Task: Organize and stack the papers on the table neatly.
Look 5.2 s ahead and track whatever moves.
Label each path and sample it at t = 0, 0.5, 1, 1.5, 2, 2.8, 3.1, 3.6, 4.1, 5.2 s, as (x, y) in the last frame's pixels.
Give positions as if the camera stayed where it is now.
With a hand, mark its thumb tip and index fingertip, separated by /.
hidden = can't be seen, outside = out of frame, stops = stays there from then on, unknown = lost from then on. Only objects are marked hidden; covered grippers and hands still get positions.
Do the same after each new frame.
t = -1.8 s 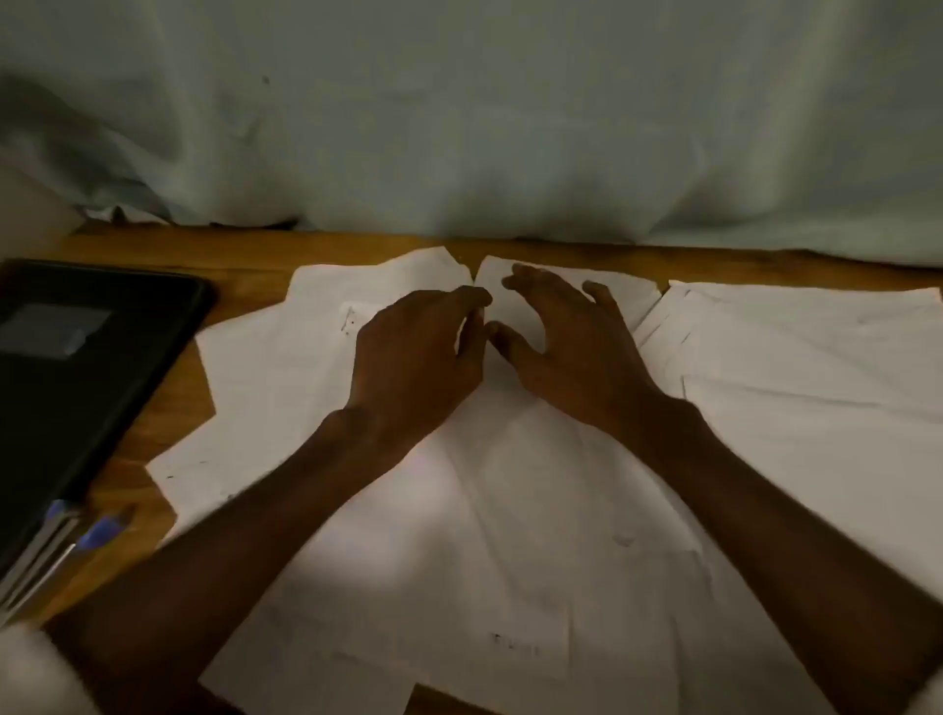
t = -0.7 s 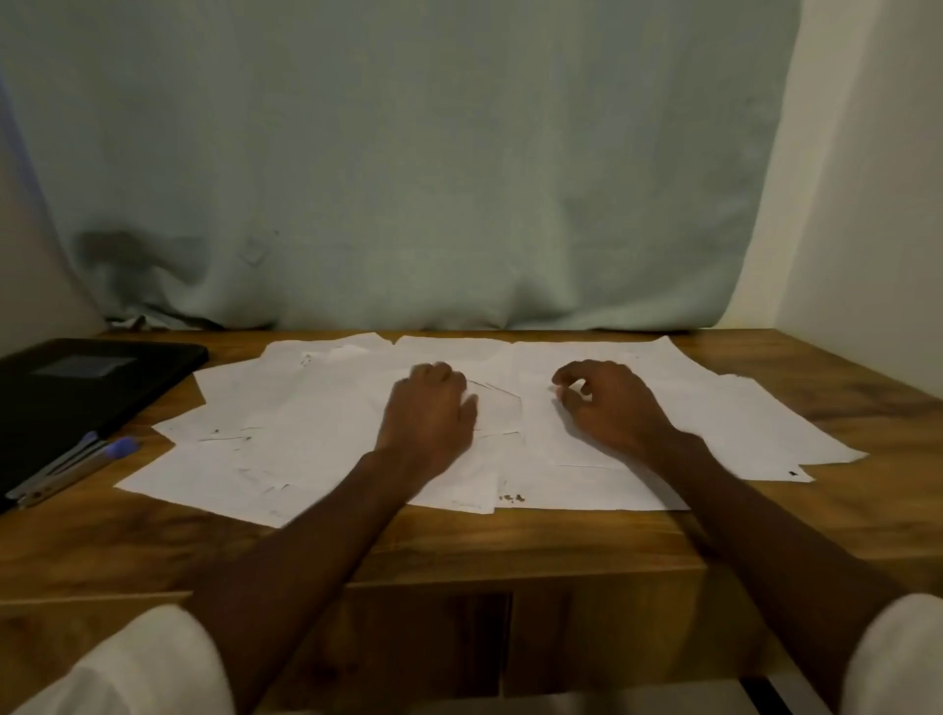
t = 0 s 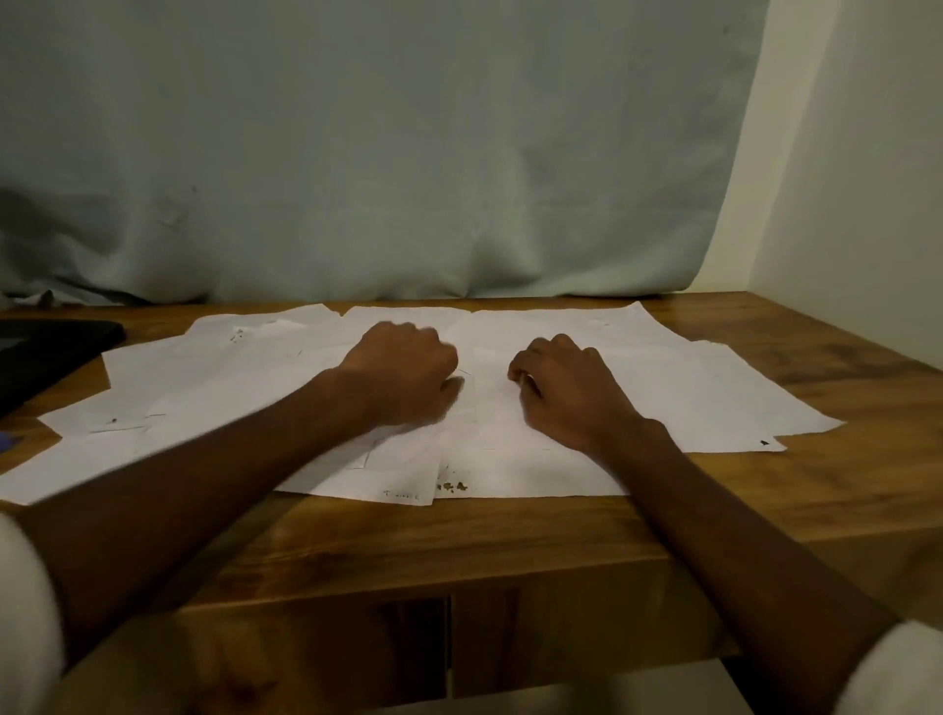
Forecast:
white printed sheet: (626, 389) (584, 397) (544, 301) (473, 205) (474, 247) (353, 241) (285, 385) (306, 391) stops
white printed sheet: hidden hidden hidden hidden hidden (507, 348) (507, 348) (507, 348) (507, 332) (375, 203)
left hand: (467, 367)/(431, 376) (445, 340)/(439, 352) (421, 303)/(423, 323) (341, 246)/(376, 268) (286, 234)/(362, 260) (90, 193)/(187, 200) (254, 250)/(251, 266) (333, 361)/(295, 353) (385, 332)/(366, 298) (276, 228)/(296, 245)
right hand: (528, 378)/(513, 374) (543, 441)/(538, 379) (556, 303)/(559, 320) (506, 175)/(482, 178) (508, 242)/(487, 244) (411, 292)/(377, 260) (296, 419)/(279, 376) (446, 360)/(460, 331) (478, 306)/(484, 300) (451, 262)/(443, 246)

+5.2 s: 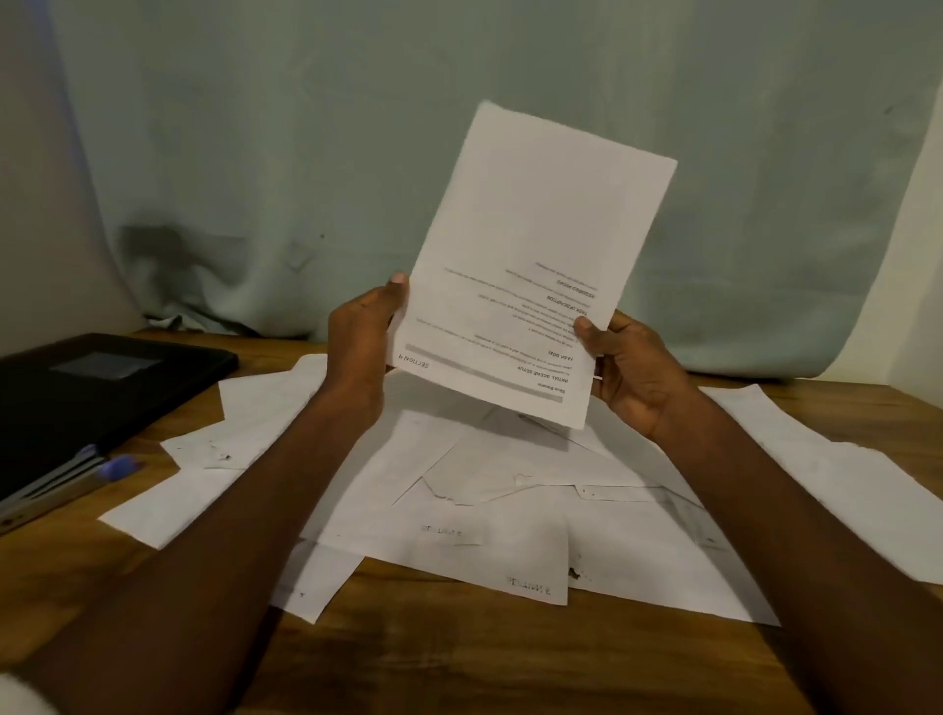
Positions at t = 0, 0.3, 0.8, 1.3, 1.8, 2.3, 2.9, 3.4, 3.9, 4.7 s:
white printed sheet: (530, 265) (537, 263) (555, 224) (386, 422) (370, 410) (370, 410) (370, 410) (370, 410) hidden hidden
white printed sheet: hidden hidden hidden (671, 445) (671, 445) (641, 416) (623, 243) (595, 244) (403, 442) (365, 432)
Washing Vegetables sheet: hidden hidden hidden hidden hidden hidden hidden hidden (664, 448) (635, 449)
left hand: (405, 280)/(420, 297) (383, 277)/(418, 309) (332, 265)/(359, 282) (306, 282)/(318, 286) (513, 437)/(505, 419) (491, 402)/(477, 381) (441, 315)/(461, 335) (385, 300)/(415, 308) (315, 308)/(320, 305) (494, 423)/(474, 406)
right hand: (574, 327)/(565, 309) (581, 326)/(573, 307) (605, 297)/(596, 274) (433, 466)/(424, 427) (569, 437)/(584, 402) (610, 387)/(607, 371) (688, 259)/(670, 243) (644, 268)/(649, 238) (501, 465)/(439, 424) (575, 444)/(583, 418)

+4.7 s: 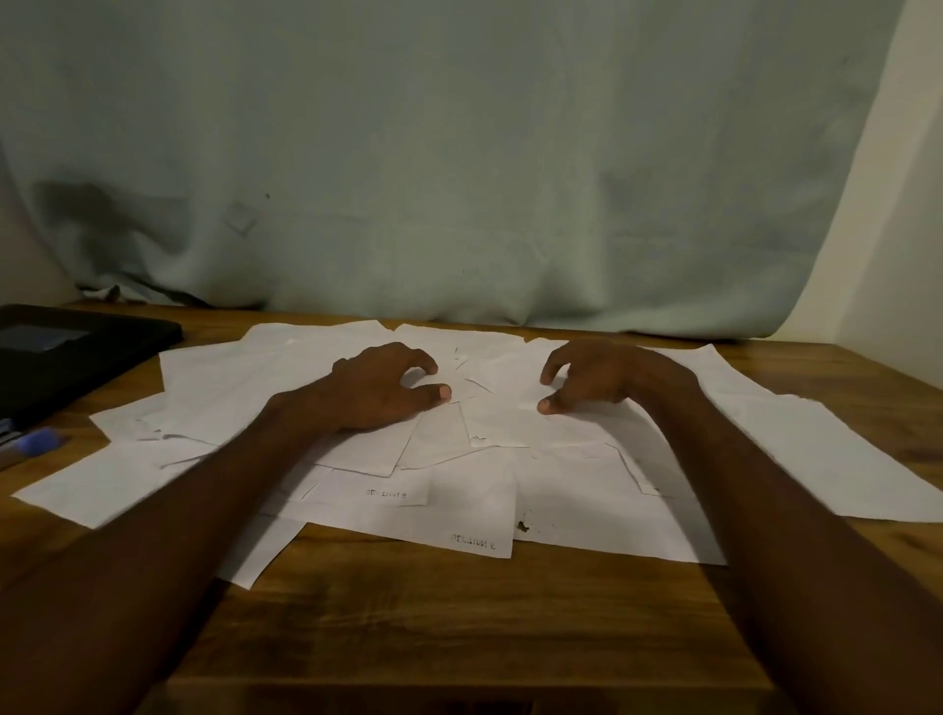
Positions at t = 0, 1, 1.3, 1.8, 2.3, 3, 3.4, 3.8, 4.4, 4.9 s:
Washing Vegetables sheet: (589, 405) (584, 414) (583, 406) (572, 419) (582, 204) (518, 273) (519, 271) (522, 263) (339, 361) (335, 414)
left hand: (452, 387)/(434, 371) (459, 396)/(451, 365) (456, 395)/(448, 363) (455, 395)/(450, 363) (444, 318)/(436, 301) (405, 304)/(410, 313) (355, 266)/(401, 296) (371, 283)/(385, 288) (221, 240)/(228, 239) (443, 388)/(439, 375)
right hand: (534, 405)/(543, 380) (523, 423)/(519, 376) (505, 399)/(515, 361) (505, 406)/(514, 373) (616, 226)/(593, 210) (645, 234)/(546, 250) (544, 310)/(533, 290) (551, 304)/(539, 284) (429, 397)/(404, 360) (477, 388)/(476, 353)

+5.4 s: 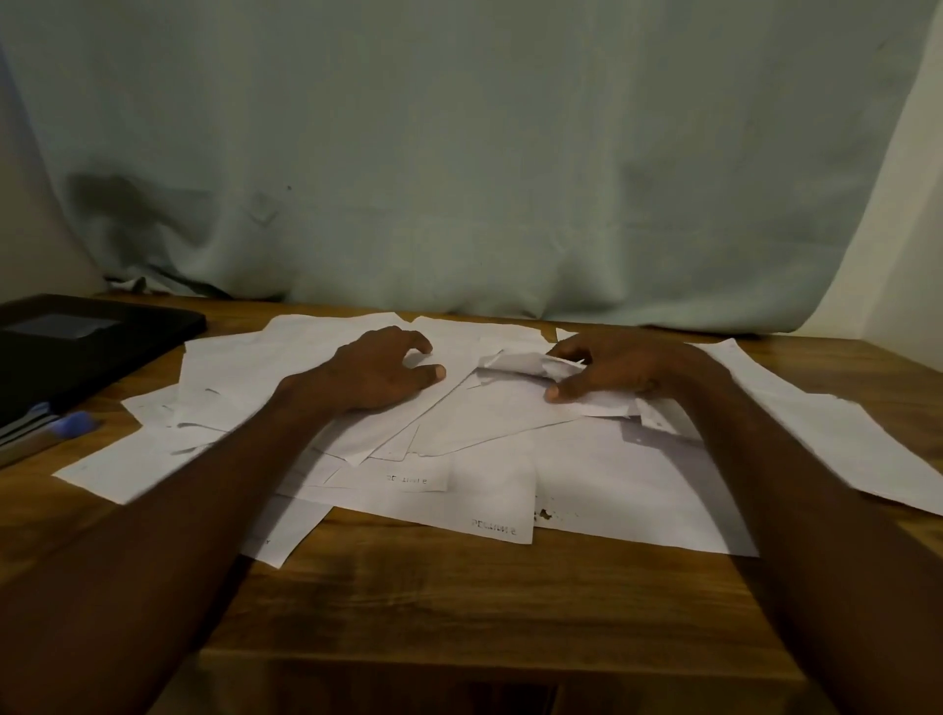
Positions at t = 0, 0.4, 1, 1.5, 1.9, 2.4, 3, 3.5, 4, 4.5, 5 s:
Washing Vegetables sheet: (361, 405) (361, 405) (361, 405) (361, 405) (361, 405) (361, 405) (361, 405) (361, 405) (361, 405) (300, 387) (314, 372)
stapled Reading Corner document: (582, 383) (560, 346) (598, 212) (583, 204) (500, 264) (505, 259) (469, 241) (221, 245) (156, 225) (191, 236) (188, 233)
left hand: (443, 367)/(429, 351) (448, 350)/(431, 332) (443, 288)/(453, 310) (451, 282)/(466, 296) (434, 309)/(440, 287) (433, 297)/(435, 278) (396, 274)/(404, 266) (207, 289)/(204, 266) (196, 286)/(186, 266) (214, 291)/(208, 264) (207, 281)/(204, 260)
right hand: (543, 394)/(541, 367) (544, 315)/(557, 344) (683, 214)/(639, 213) (672, 226)/(627, 227) (599, 243)/(695, 190) (576, 221)/(579, 222) (555, 238)/(544, 254) (426, 374)/(437, 355) (269, 439)/(309, 383) (366, 372)/(399, 376) (320, 407)/(353, 374)

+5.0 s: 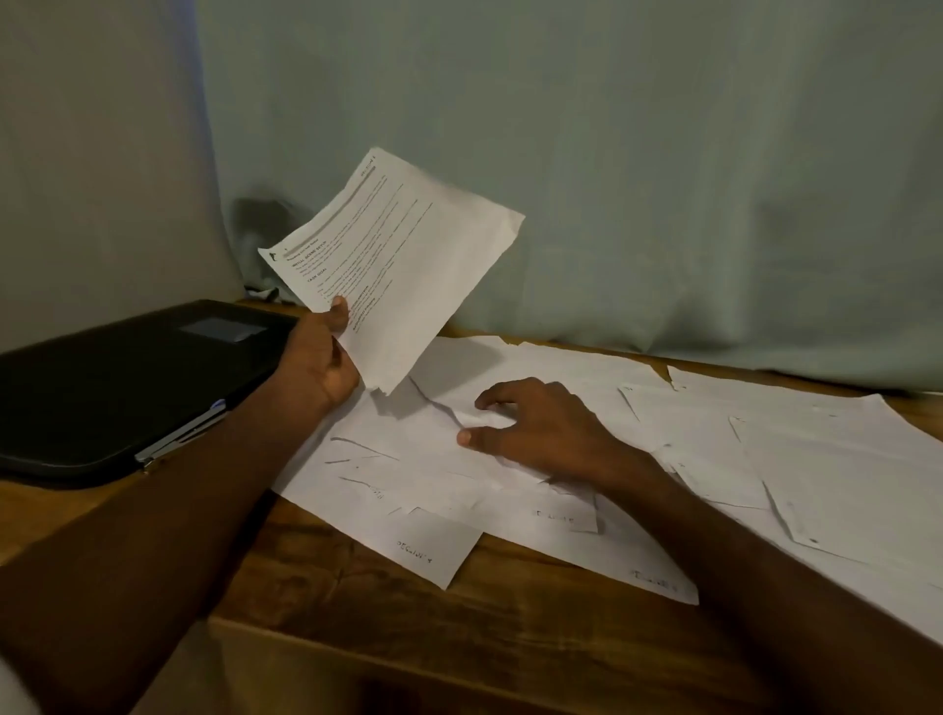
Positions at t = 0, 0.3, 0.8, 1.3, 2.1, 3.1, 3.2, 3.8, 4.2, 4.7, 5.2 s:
white printed sheet: (420, 413) (420, 413) (420, 413) (420, 413) (420, 413) (420, 413) (453, 425) (623, 220) (630, 213) (623, 234) (604, 453)
Washing Vegetables sheet: (508, 405) (545, 333) (601, 257) (582, 295) (530, 240) (325, 290) (337, 283) (360, 235) (371, 232) (474, 269) (495, 305)
stapled Reading Corner document: (390, 265) (372, 251) (434, 275) (459, 298) (516, 250) (320, 286) (333, 280) (346, 232) (355, 229) (454, 277) (474, 302)
left hand: (357, 300)/(354, 281) (345, 294)/(343, 274) (382, 290)/(387, 270) (398, 292)/(401, 282) (448, 314)/(443, 278) (325, 318)/(302, 317) (335, 313)/(316, 307) (366, 277)/(357, 263) (364, 276)/(356, 259) (437, 318)/(438, 289) (432, 333)/(435, 307)
right hand: (455, 429)/(477, 398) (564, 313)/(560, 321) (678, 262)/(634, 250) (615, 286)/(572, 278) (573, 307)/(579, 280) (494, 473)/(487, 404) (494, 465)/(492, 403) (612, 315)/(608, 305) (609, 315)/(600, 297) (537, 360)/(528, 323) (637, 287)/(581, 322)

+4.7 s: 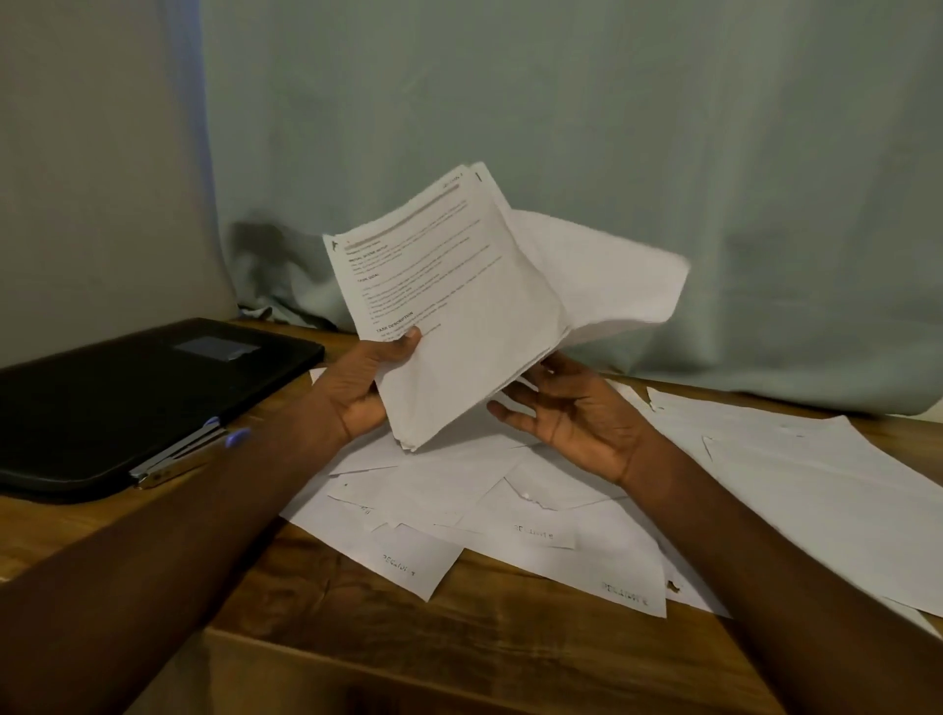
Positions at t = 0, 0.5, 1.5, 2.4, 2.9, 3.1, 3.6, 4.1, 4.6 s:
white printed sheet: (457, 442) (457, 442) (457, 442) (457, 442) (457, 442) (457, 442) (457, 442) (436, 428) (449, 443)
white printed sheet: (582, 280) (575, 470) (621, 393) hidden hidden hidden hidden hidden hidden
Washing Vegetables sheet: (460, 298) (476, 331) (563, 360) hidden hidden (469, 273) hidden hidden hidden
stapled Reading Corner document: (442, 302) (461, 326) (455, 330) (498, 340) (501, 299) (493, 287) (330, 281) (346, 277) (364, 257)
left hand: (426, 341)/(427, 313) (420, 355)/(424, 330) (421, 353)/(426, 321) (444, 350)/(458, 322) (450, 364)/(447, 323) (438, 339)/(429, 310) (340, 324)/(323, 312) (349, 316)/(337, 297) (370, 315)/(363, 287)
right hand: (519, 382)/(511, 347) (612, 315)/(561, 347) (588, 345)/(580, 328) (546, 341)/(542, 319) (528, 345)/(538, 319) (548, 311)/(536, 305) (467, 459)/(469, 418) (475, 462)/(476, 421) (544, 402)/(538, 392)

